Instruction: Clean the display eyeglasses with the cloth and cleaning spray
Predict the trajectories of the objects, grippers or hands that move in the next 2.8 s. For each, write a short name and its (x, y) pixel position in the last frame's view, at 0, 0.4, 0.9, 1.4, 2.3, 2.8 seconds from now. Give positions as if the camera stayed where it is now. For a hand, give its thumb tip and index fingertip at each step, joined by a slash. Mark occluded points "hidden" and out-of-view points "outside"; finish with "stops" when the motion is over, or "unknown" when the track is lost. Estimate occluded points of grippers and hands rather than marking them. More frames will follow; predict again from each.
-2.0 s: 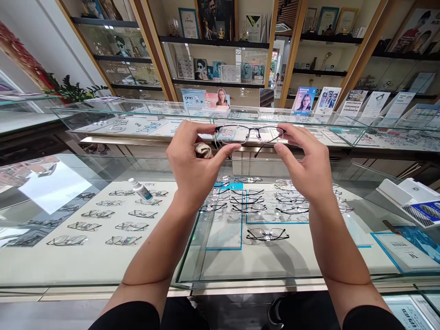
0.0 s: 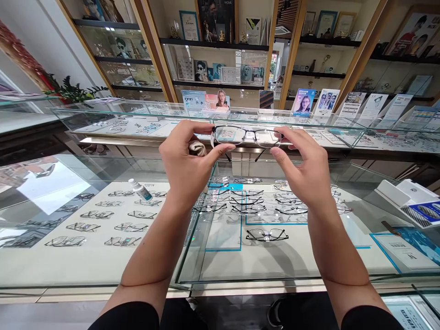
thin black-framed eyeglasses: (246, 137) (246, 137) (248, 136) (249, 135) (247, 134) (245, 148)
crumpled beige cleaning cloth: (197, 148) (197, 148) (197, 147) (197, 146) (205, 149) (204, 165)
left hand: (233, 142)/(215, 133) (234, 144)/(216, 133) (233, 142)/(215, 133) (233, 142)/(215, 133) (239, 142)/(216, 122) (238, 157)/(213, 139)
right hand: (274, 149)/(269, 131) (273, 149)/(268, 132) (276, 148)/(271, 131) (276, 148)/(271, 131) (271, 150)/(266, 130) (274, 165)/(275, 139)

